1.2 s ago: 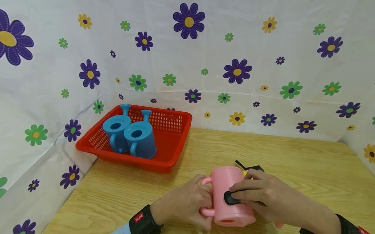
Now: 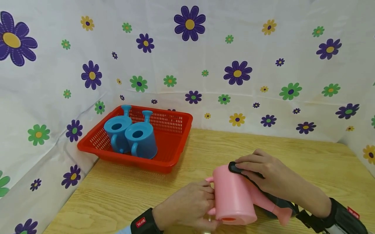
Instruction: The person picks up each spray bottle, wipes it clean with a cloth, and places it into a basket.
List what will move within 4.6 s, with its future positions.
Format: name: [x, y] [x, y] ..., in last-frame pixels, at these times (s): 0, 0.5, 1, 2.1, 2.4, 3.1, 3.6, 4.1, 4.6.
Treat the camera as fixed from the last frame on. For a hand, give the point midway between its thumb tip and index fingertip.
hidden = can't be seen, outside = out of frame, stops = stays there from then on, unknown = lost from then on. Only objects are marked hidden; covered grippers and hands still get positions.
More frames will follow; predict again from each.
pink plastic watering can: [233, 195] [233, 196] [231, 192] [226, 190] [229, 195] [233, 199] [233, 199] [228, 194] [224, 190]
black wiping cloth: [239, 168] [238, 171] [236, 186] [242, 204] [243, 194] [246, 177] [250, 176] [246, 187] [243, 202]
left hand: [211, 207] [211, 206] [207, 204] [201, 202] [204, 208] [208, 212] [207, 212] [203, 207] [199, 203]
right hand: [231, 168] [228, 169] [229, 185] [235, 201] [234, 194] [240, 175] [243, 175] [242, 186] [238, 201]

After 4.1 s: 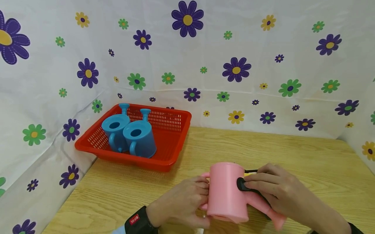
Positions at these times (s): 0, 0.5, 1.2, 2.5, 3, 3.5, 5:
pink plastic watering can: [227, 192] [223, 188] [223, 191] [213, 187] [212, 186] [215, 190] [221, 199]
black wiping cloth: [246, 185] [243, 200] [245, 198] [254, 208] [252, 210] [252, 212] [252, 203]
left hand: [203, 206] [199, 201] [200, 202] [190, 198] [190, 197] [193, 200] [198, 207]
right hand: [241, 184] [237, 200] [236, 202] [249, 203] [248, 205] [238, 208] [239, 196]

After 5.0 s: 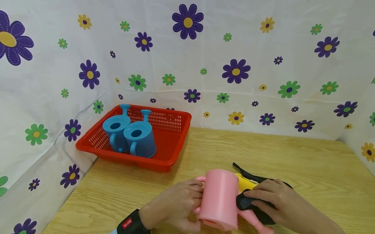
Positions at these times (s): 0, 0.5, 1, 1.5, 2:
pink plastic watering can: [220, 200] [213, 187] [187, 140] [163, 138] [163, 141]
black wiping cloth: [251, 203] [268, 208] [275, 202] stops
left hand: [197, 208] [192, 198] [173, 162] [157, 145] [154, 149]
right hand: [239, 196] [258, 209] [262, 205] stops

